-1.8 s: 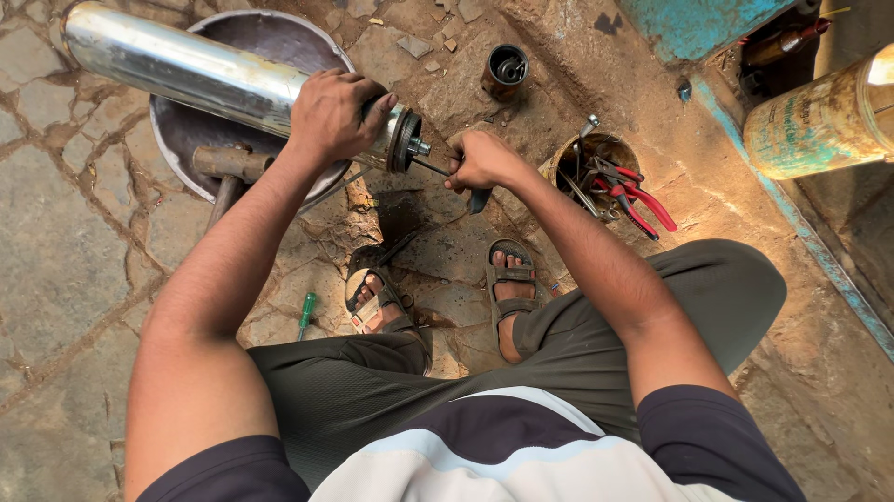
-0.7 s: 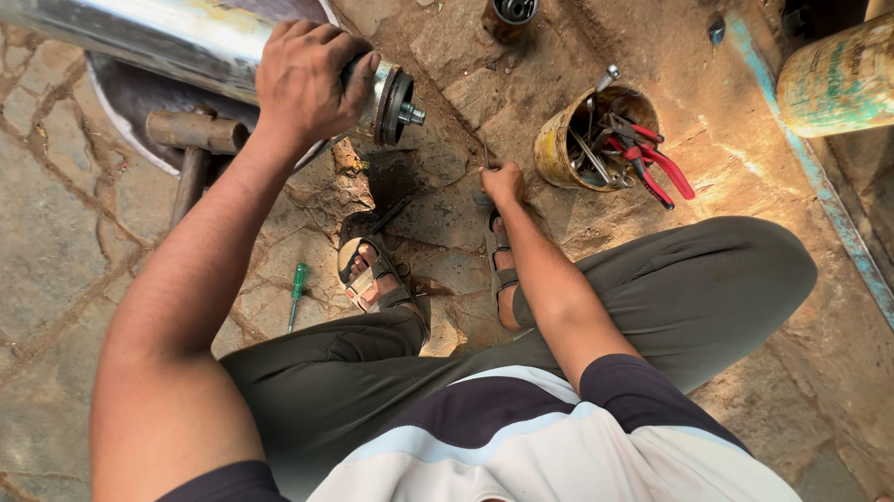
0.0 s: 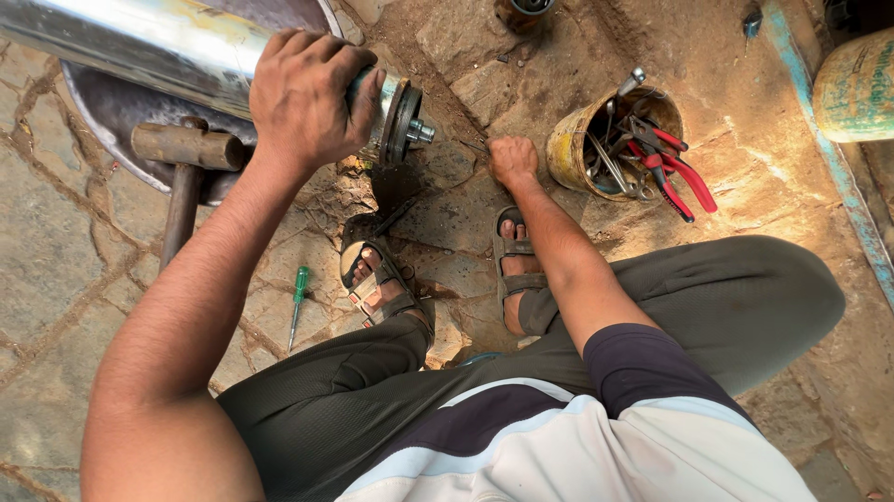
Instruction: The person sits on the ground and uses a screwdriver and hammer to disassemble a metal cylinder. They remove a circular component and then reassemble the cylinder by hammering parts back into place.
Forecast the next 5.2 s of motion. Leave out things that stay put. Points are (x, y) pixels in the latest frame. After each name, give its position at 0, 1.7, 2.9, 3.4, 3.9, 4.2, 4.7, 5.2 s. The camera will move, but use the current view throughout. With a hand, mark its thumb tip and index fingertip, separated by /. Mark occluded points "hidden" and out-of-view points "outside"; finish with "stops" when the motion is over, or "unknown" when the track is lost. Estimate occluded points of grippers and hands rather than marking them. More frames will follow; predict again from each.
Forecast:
shiny steel cylinder: (189, 53) (201, 116) (137, 46) (144, 152) (120, 122) (101, 98) (102, 143) (117, 161)
screwdriver with dark teal handle: hidden (473, 192) (522, 80) (501, 205) (476, 194) (466, 189) (525, 218) (538, 260)
left hand: (367, 70)/(358, 66) (345, 97)/(332, 80) (372, 74)/(362, 66) (384, 152)/(368, 140) (226, 98)/(223, 77) (224, 78)/(217, 63) (304, 206)/(238, 88) (347, 238)/(363, 133)
right hand: (492, 146)/(488, 145) (459, 187)/(469, 185) (516, 58)/(513, 66) (517, 186)/(524, 167) (474, 209)/(471, 173) (456, 197)/(450, 169) (510, 229)/(513, 198) (503, 255)/(505, 238)

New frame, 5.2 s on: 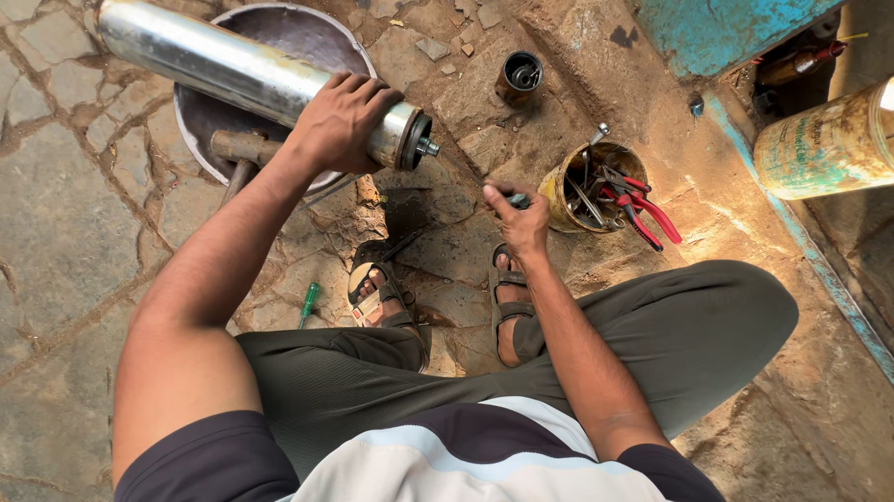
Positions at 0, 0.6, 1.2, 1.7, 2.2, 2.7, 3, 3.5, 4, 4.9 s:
shiny steel cylinder: (261, 82) (243, 60) (229, 58) (273, 43) (251, 24) (253, 44) (260, 38) (262, 61) (293, 107) (286, 130)
screwdriver with dark teal handle: (511, 201) (453, 159) (509, 160) (410, 50) (391, 29) (314, 108) (221, 186) (429, 120) (482, 126) (523, 146)
hammer with wooden handle: (244, 163) (244, 163) (244, 163) (244, 163) (244, 163) (244, 163) (243, 157) (373, 133) (473, 148) (490, 138)
left hand: (378, 166)/(398, 89) (356, 141)/(376, 81) (353, 150)/(367, 71) unknown
right hand: (485, 193)/(487, 187) (438, 152)/(445, 155) (478, 134)/(481, 131) (347, 122)/(384, 45) (347, 102)/(375, 37) (304, 115)/(276, 99) (220, 204)/(199, 189) (391, 156)/(392, 145) (480, 157)/(471, 131) (507, 135)/(546, 120)

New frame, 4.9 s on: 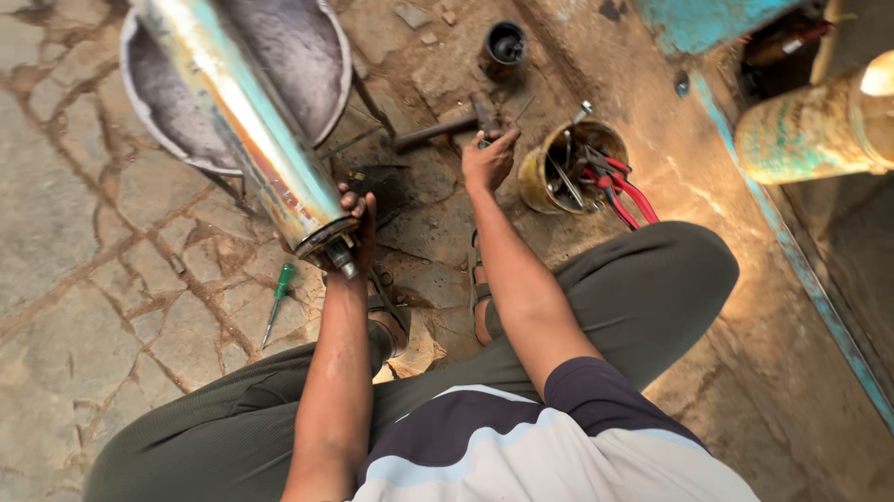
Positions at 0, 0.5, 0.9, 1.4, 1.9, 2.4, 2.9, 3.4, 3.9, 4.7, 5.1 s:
shiny steel cylinder: (244, 112) (259, 110) (277, 106) (304, 122) (327, 164) (315, 146) (295, 112) (307, 110) (286, 99) (306, 120) (269, 87)
screwdriver with dark teal handle: (503, 131) (539, 162) (566, 186) stops
black smartphone with light blue edge: hidden hidden hidden hidden hidden hidden outside outside (273, 435) outside outside
left hand: (280, 219)/(338, 184) (324, 178)/(352, 140) (297, 180)/(310, 170) outside outside outside/(360, 487) outside/(333, 479) outside/(259, 499) outside/(299, 385) outside/(361, 476) outside
right hand: (484, 119)/(526, 104) (526, 149)/(585, 150) (352, 198)/(406, 144) (368, 205)/(421, 161) (377, 217)/(418, 171) (374, 217)/(433, 163) (363, 190)/(405, 150) (370, 180)/(406, 142) (371, 183)/(408, 137) (380, 197)/(430, 141) (369, 183)/(419, 131)

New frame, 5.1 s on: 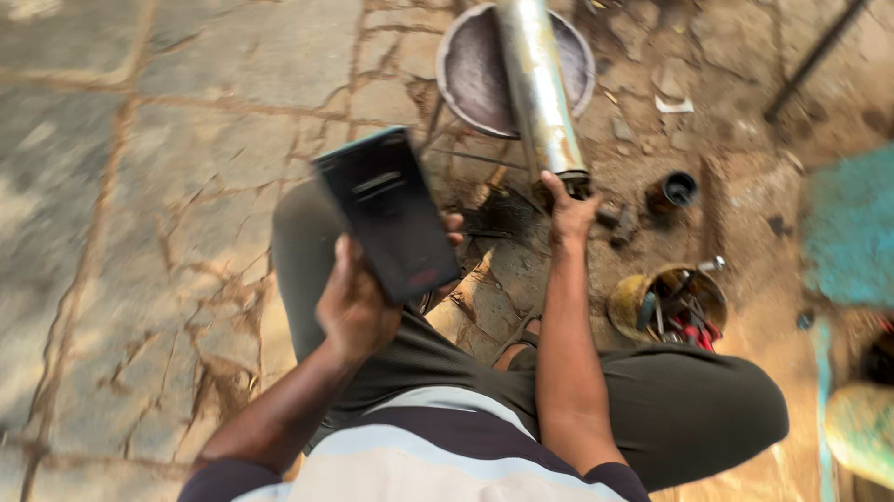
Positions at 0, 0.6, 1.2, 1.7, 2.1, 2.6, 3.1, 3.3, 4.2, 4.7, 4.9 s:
shiny steel cylinder: (539, 81) (538, 70) (532, 98) (535, 98) (540, 101) (548, 98) (543, 103) (557, 119) (546, 148) (552, 150) (554, 140)
black smartphone with light blue edge: (387, 216) (368, 286) (355, 300) (361, 311) (397, 331) (448, 358) (507, 390) stops
long flat metal file: hidden hidden hidden hidden hidden hidden hidden hidden (700, 300) (767, 298) (817, 213)
left hand: (354, 242)/(415, 221) (402, 224)/(414, 236) (395, 221)/(401, 239) (400, 236)/(409, 254) (440, 216)/(459, 232) (492, 255)/(480, 262) (495, 214)/(535, 217) (506, 157)/(585, 141) (522, 174)/(579, 157) (525, 176)/(583, 157) (522, 167)/(586, 152)
right hand: (544, 173)/(591, 177) (536, 161)/(578, 169) (536, 164)/(576, 167) (534, 165)/(578, 170) (535, 166)/(579, 169) (538, 175)/(584, 180) (540, 166)/(584, 167) (540, 177)/(585, 170) (694, 307)/(706, 315) (804, 292)/(830, 311) (843, 209)/(863, 196)

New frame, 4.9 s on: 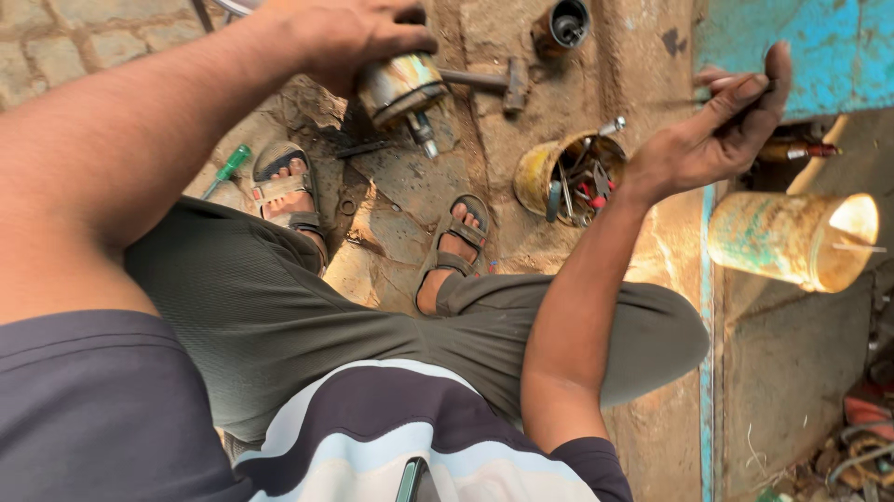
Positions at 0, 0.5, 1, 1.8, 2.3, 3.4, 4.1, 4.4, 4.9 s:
shiny steel cylinder: (377, 35) outside outside outside outside outside outside outside outside
long flat metal file: (719, 95) (522, 5) outside (482, 5) outside outside outside outside outside
left hand: (347, 89)/(429, 44) (337, 65)/(425, 17) (346, 52)/(419, 13) (339, 64)/(422, 22) (350, 58)/(430, 16) (333, 66)/(420, 17) (342, 73)/(423, 25) (347, 82)/(429, 35) (350, 76)/(428, 36)
right hand: (751, 90)/(772, 63) outside outside (462, 28)/(460, 13) (446, 28)/(472, 19) (407, 18)/(443, 12) (535, 17)/outside outside outside

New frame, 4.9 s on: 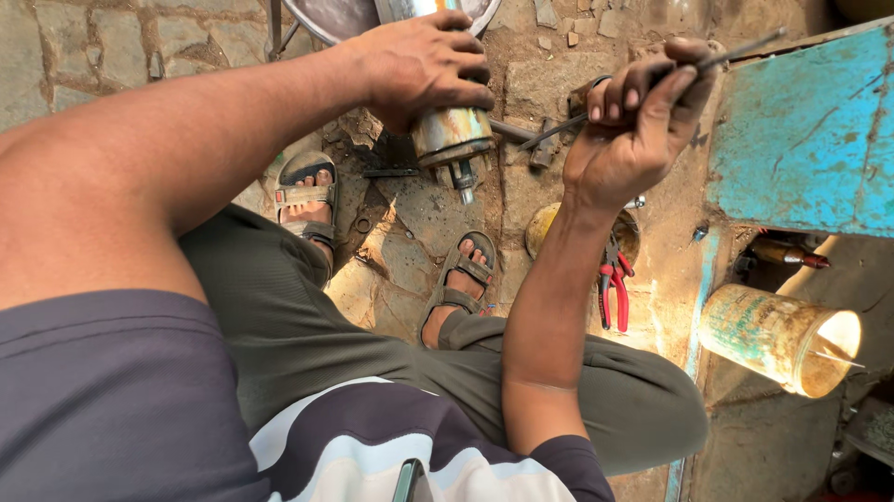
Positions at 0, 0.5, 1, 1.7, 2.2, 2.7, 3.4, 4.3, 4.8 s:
shiny steel cylinder: (430, 39) (427, 18) (427, 17) (428, 9) (430, 21) (428, 22) (428, 18) stops
long flat metal file: (650, 89) (584, 98) (540, 75) (550, 67) (529, 62) (549, 86) (571, 93) (534, 94) (550, 120)
right hand: (699, 84)/(662, 77) (704, 88)/(639, 91) (623, 27)/(579, 49) (648, 1)/(601, 36) outside/(573, 34) (657, 37)/(605, 52) (699, 60)/(629, 80) (609, 72)/(550, 103) (677, 121)/(618, 124)

